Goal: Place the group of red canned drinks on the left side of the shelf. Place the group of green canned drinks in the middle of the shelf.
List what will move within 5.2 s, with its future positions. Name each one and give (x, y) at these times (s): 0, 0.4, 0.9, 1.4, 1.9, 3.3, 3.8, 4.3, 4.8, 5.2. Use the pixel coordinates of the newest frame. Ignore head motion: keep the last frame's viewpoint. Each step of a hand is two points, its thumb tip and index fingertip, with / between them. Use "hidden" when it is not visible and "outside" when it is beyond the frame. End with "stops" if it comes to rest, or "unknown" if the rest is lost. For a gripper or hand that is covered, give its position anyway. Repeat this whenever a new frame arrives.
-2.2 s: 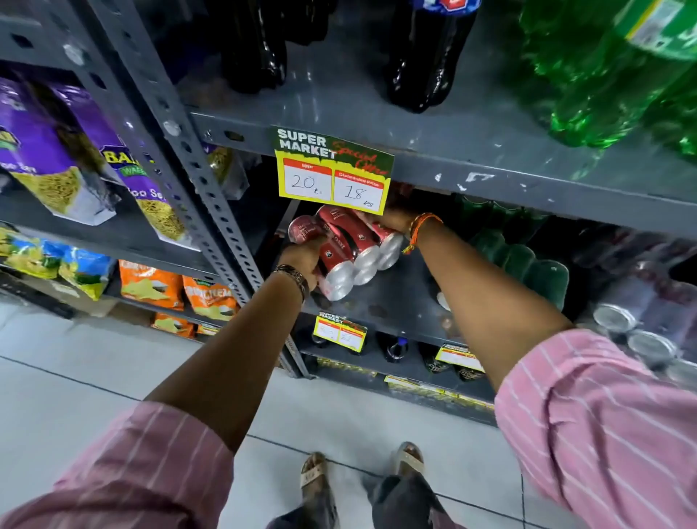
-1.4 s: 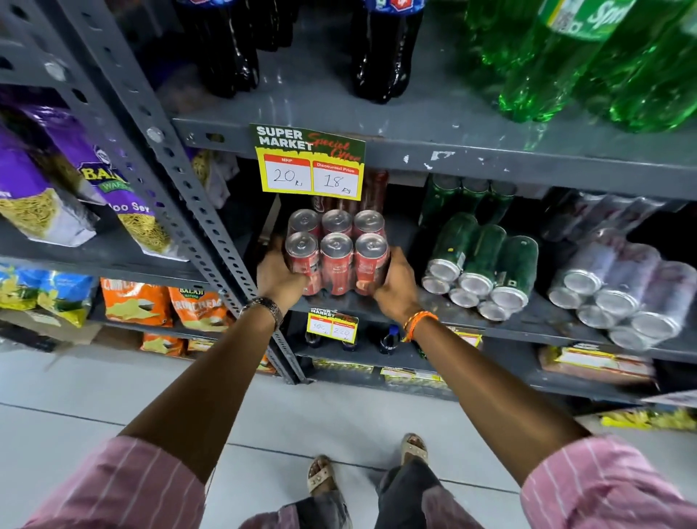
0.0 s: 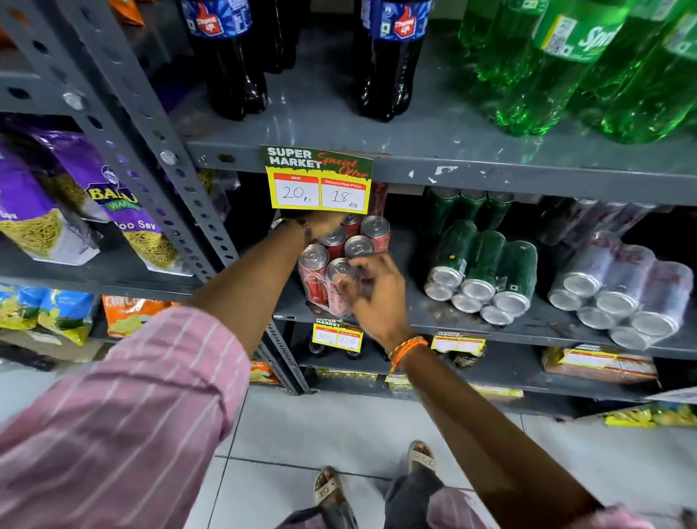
six-pack of red Coca-Cola cans: (342, 264) (339, 258) (336, 251) stops
six-pack of green Sprite cans: (482, 272) (482, 272) (482, 272) (482, 272) (507, 271) (519, 273) (501, 271) (513, 271) (502, 266) (498, 267)

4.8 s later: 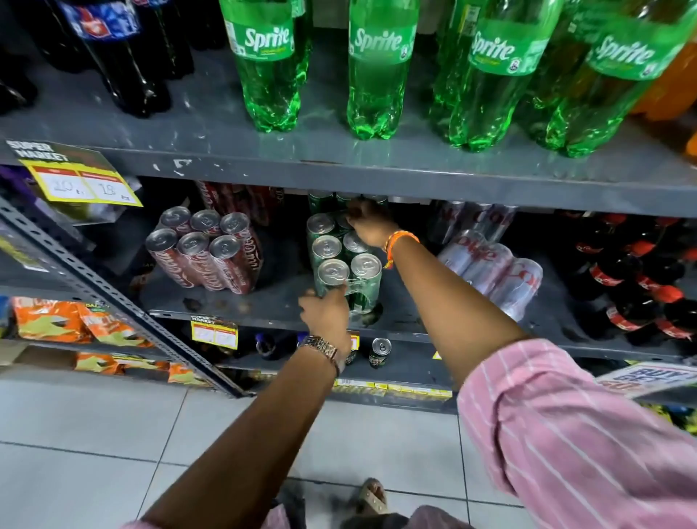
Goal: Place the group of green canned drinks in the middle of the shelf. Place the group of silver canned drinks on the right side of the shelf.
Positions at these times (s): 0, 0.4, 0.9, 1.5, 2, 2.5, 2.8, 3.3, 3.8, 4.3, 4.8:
six-pack of silver Diet Coke cans: (492, 275) (492, 275) (492, 275) (492, 275) (482, 285) (487, 272) (490, 268) (493, 282) (498, 282) (500, 276) (494, 273)
left hand: (345, 282)/(327, 287) (331, 279)/(314, 283) (284, 231)/(287, 241) (374, 221)/(378, 213) (476, 257)/(466, 262) (470, 265)/(460, 261) (467, 281)/(450, 263) (471, 311)/(452, 281) (506, 288)/(497, 283) (487, 245)/(488, 253) (511, 288)/(491, 278)
right hand: (349, 214)/(349, 213) (357, 220)/(354, 221) (374, 261)/(378, 264) (495, 259)/(489, 249) (508, 272)/(523, 291) (513, 268)/(521, 271) (518, 278)/(531, 262) (516, 310)/(535, 284) (538, 246)/(524, 243) (543, 265)/(529, 267) (514, 228)/(507, 232)

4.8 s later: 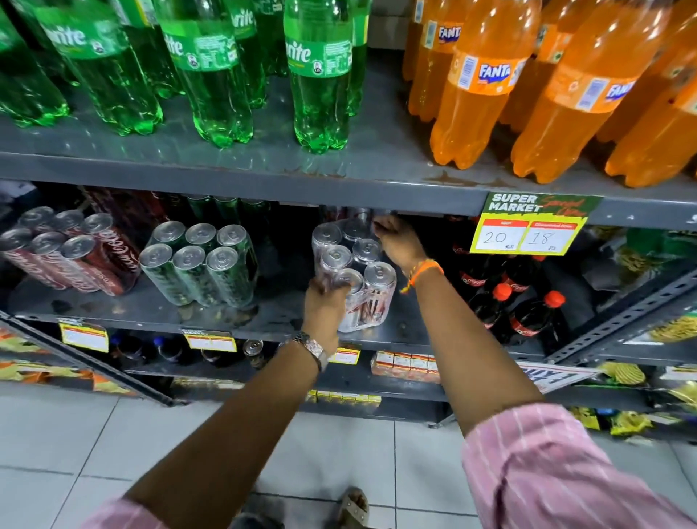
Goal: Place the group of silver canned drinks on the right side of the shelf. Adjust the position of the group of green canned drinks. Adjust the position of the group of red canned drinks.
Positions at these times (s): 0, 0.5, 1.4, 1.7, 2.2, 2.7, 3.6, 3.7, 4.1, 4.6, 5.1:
six-pack of green Sprite cans: (198, 263) (198, 263) (198, 263) (198, 263) (198, 263) (198, 263) (191, 269) stops
six-pack of silver Diet Coke cans: (354, 273) (354, 272) (348, 269) (347, 270) (347, 285) stops
left hand: (354, 286)/(344, 277) (343, 285)/(327, 272) (303, 259)/(317, 270) (313, 288)/(309, 283) (312, 299)/(307, 295) (284, 297)/(284, 291) (152, 278)/(147, 264) (144, 279)/(146, 270) (147, 283)/(147, 274) (142, 281)/(142, 279) (12, 259)/outside
right hand: (372, 228)/(372, 233) (365, 233)/(361, 226) (371, 288)/(382, 281) (371, 284)/(381, 280) (371, 302)/(384, 299) (375, 299)/(404, 282) (202, 285)/(229, 277) (202, 290)/(229, 281) (201, 292)/(228, 285) (193, 294)/(229, 282) (52, 274)/(75, 249)

